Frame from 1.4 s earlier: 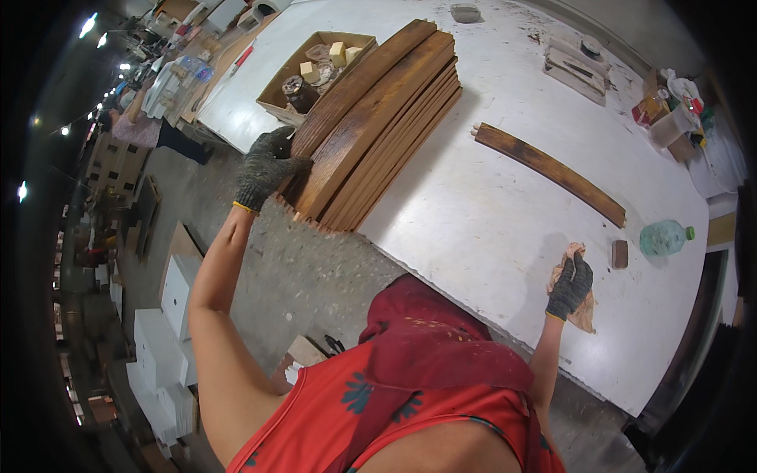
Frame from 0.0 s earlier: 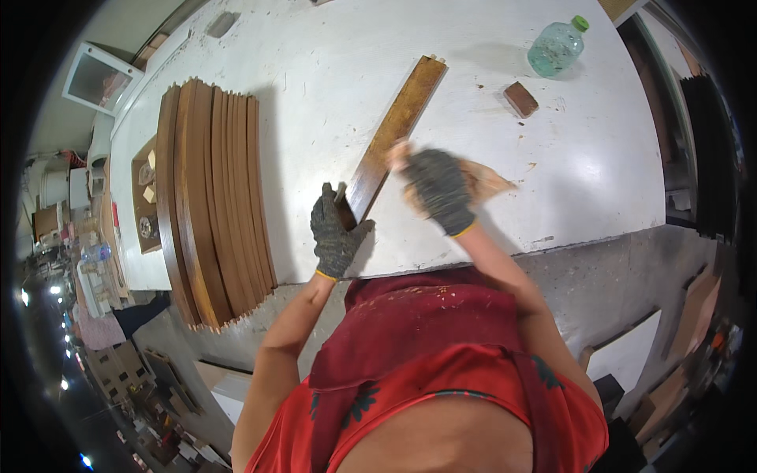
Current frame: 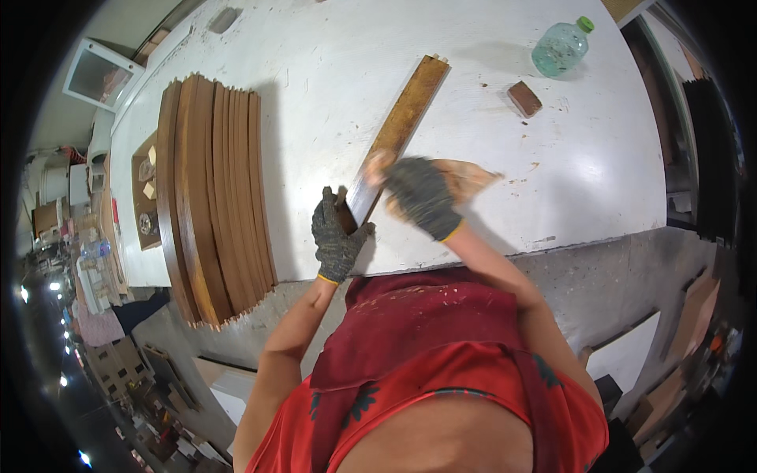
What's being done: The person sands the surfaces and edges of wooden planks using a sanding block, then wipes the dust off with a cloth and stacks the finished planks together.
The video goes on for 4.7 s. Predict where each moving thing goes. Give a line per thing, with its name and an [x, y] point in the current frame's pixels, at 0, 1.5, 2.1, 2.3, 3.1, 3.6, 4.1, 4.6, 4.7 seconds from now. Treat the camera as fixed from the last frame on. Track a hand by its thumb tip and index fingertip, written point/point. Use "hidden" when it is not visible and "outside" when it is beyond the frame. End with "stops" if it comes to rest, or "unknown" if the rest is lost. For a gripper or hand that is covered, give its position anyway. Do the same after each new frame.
curved brown wooden plank: [394, 132] [386, 152] [378, 164] [379, 152] [378, 148] [377, 150] [380, 134] [378, 142] [378, 151]
stained peach cloth: [447, 182] [488, 95] [446, 155] [414, 207] [459, 71] [444, 79] [433, 151] [428, 155] [419, 211]
left hand: [370, 226]/[326, 189] [366, 235]/[328, 204] [349, 225]/[358, 210] [348, 232]/[327, 210] [371, 250]/[332, 224] [373, 249]/[333, 224] [376, 246]/[323, 226] stops
right hand: [387, 193]/[379, 176] [432, 93]/[433, 81] [439, 166]/[425, 156] [369, 233]/[363, 220] [405, 69]/[408, 65] [395, 89]/[392, 83] [377, 163]/[373, 157] [370, 171]/[365, 165] [364, 222]/[360, 215]

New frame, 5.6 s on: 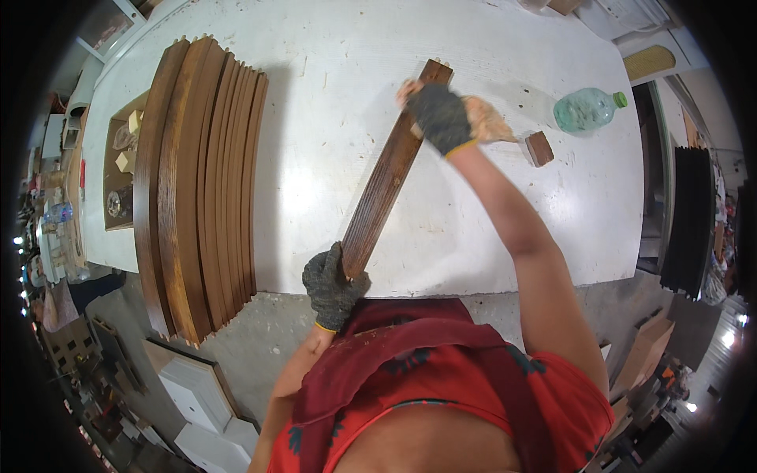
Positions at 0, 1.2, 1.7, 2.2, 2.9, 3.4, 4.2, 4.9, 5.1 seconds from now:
curved brown wooden plank: [392, 168] [389, 166] [379, 190] [382, 173] [387, 151] [412, 176] [446, 178] [452, 193] [451, 193]
stained peach cloth: [466, 116] [422, 195] [385, 253] [416, 250] [547, 239] stops
small brown sanding block: [538, 149] [538, 149] [538, 149] [538, 149] [535, 143] [516, 186] [438, 297] [465, 309] [471, 314]
left hand: [361, 275]/[337, 244] [365, 271]/[316, 240] [357, 262]/[306, 239] [359, 263]/[313, 235] [353, 265]/[333, 220] [380, 259]/[388, 245] [426, 242]/[430, 226] [432, 256]/[448, 238] [436, 256]/[450, 238]
right hand: [421, 110]/[425, 101] [376, 187]/[373, 179] [377, 209]/[357, 214] [372, 249]/[369, 239] [540, 151]/[554, 140] [542, 204]/[506, 175] [434, 329]/[434, 306] [465, 331]/[460, 314] [470, 334]/[468, 317]

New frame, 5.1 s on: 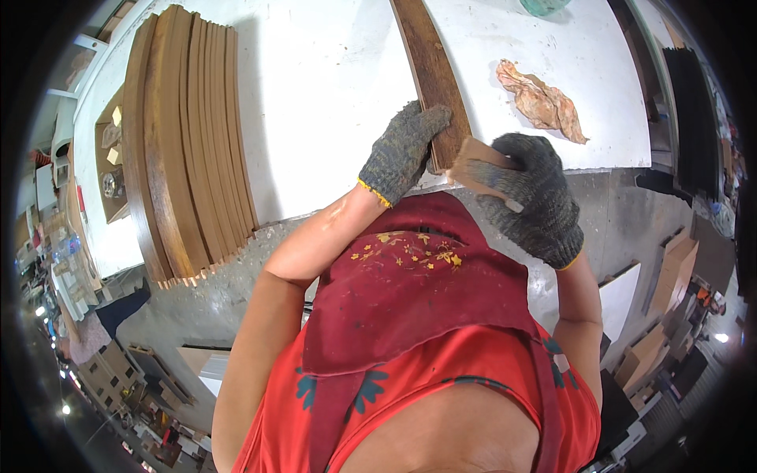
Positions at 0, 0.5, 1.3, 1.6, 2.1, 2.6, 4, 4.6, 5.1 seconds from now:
curved brown wooden plank: [431, 69] [440, 71] [437, 65] [429, 64] [401, 45] [402, 51] [386, 70] [357, 129] [367, 92]
small brown sanding block: [483, 168] [483, 173] [447, 168] [541, 146] [453, 127] [436, 139] [384, 171] [394, 25] [430, 21]
left hand: [434, 135]/[443, 115] [447, 120]/[450, 121] [430, 120]/[438, 112] [419, 97]/[435, 97] [386, 65]/[416, 64] [391, 81]/[417, 71] [377, 113]/[398, 108] [333, 199]/[355, 189] [338, 147]/[355, 136]
right hand: [489, 194]/[480, 168] [491, 203]/[476, 173] [462, 198]/[445, 168] [529, 172]/[538, 142] [448, 166]/[454, 128] [446, 178]/[435, 144] [404, 205]/[379, 178] [392, 39]/[378, 28] [441, 31]/[432, 14]

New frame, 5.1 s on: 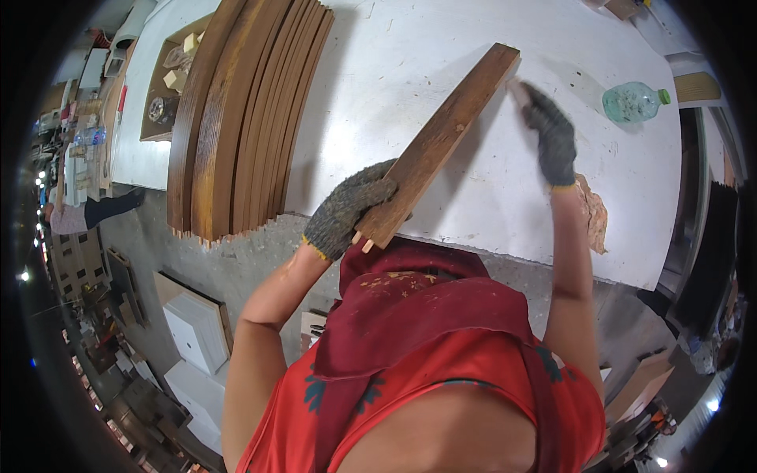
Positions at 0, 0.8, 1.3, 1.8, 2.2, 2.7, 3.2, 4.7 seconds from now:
curved brown wooden plank: [436, 142] [416, 160] [414, 143] [414, 144] [460, 85] [566, 54] [581, 66] [458, 75]
small brown sanding block: [519, 97] [495, 93] [537, 119] [532, 141] [556, 155] hidden hidden hidden
left hand: [391, 183]/[408, 174] [354, 214]/[365, 199] [345, 207]/[346, 183] [464, 129]/[448, 79] [510, 86]/[493, 21] [606, 95]/[588, 24] [603, 106]/[599, 29] outside
right hand: [524, 110]/[523, 89] [487, 105]/[481, 89] [542, 122]/[539, 109] [531, 148]/[536, 132] [558, 166]/[560, 143] [670, 157]/[722, 141] unknown

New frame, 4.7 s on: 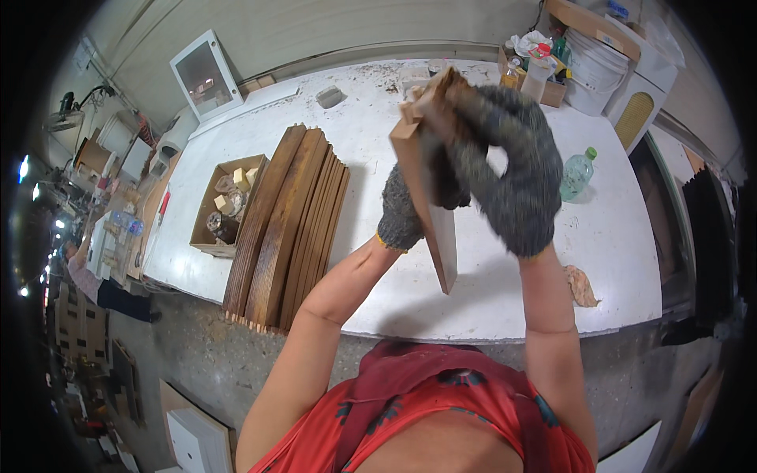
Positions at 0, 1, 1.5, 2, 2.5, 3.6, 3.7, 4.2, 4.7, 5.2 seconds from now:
curved brown wooden plank: [428, 201] [423, 215] [374, 215] [365, 193] [389, 190] [423, 173] [427, 204] [400, 302] [318, 272] [277, 236]
stained peach cloth: [578, 285] [578, 285] [578, 285] [578, 285] [528, 217] [449, 268] [460, 269] [359, 320] [466, 260] [471, 267]
small brown sanding block: [442, 104] [423, 133] [494, 190] [497, 217] stops
left hand: [430, 158]/[447, 151] [435, 172]/[444, 152] [306, 169]/[334, 140] [319, 163]/[308, 144] [363, 177]/[341, 144] [443, 237]/[442, 229] [436, 237]/[437, 231] [374, 348]/[381, 325] [323, 327]/[333, 295] [263, 236]/[288, 213]
right hand: [462, 146]/[459, 97] [438, 183]/[437, 131] [506, 184]/[494, 187] [543, 237]/[558, 223] [538, 229]/[555, 190] [454, 268]/[462, 239] [468, 269]/[473, 244] [383, 313]/[366, 293] [472, 256]/[476, 243] [478, 274]/[481, 257]

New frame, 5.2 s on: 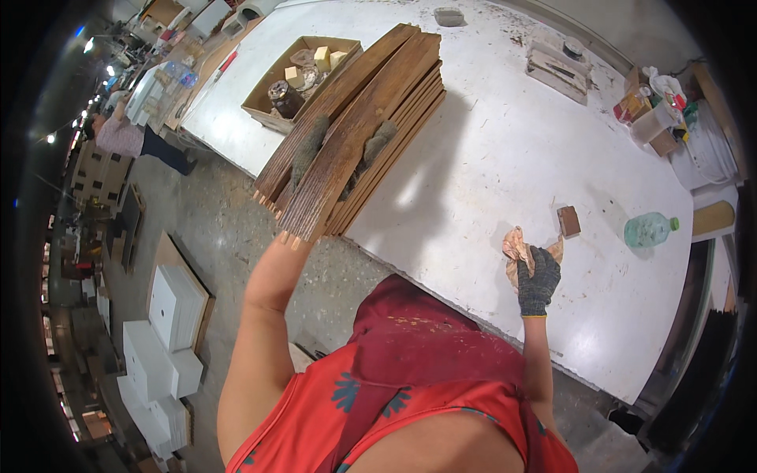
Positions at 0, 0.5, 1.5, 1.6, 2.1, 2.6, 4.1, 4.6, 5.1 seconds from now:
curved brown wooden plank: [352, 130] [347, 130] [347, 129] [347, 129] [347, 126] [368, 136] [404, 242] [420, 228] [433, 215]
small brown sanding block: [569, 221] [569, 221] [569, 221] [569, 223] [543, 174] [430, 22] [433, 228] [489, 178] [526, 170]
left hand: [336, 123]/[375, 109] [344, 161]/[354, 143] [279, 233]/[266, 217] [269, 227]/[252, 218] [271, 219]/[265, 210] [280, 225]/[278, 212] [357, 303]/[357, 283] [352, 303]/[354, 287] [353, 296]/[357, 283]
right hand: [522, 261]/[533, 248] [525, 262]/[535, 249] [580, 234]/[597, 220] [570, 232]/[590, 217] [552, 183]/[551, 168] [450, 36]/[444, 29] [433, 252]/[447, 219] [483, 191]/[498, 171] [544, 176]/[525, 171]

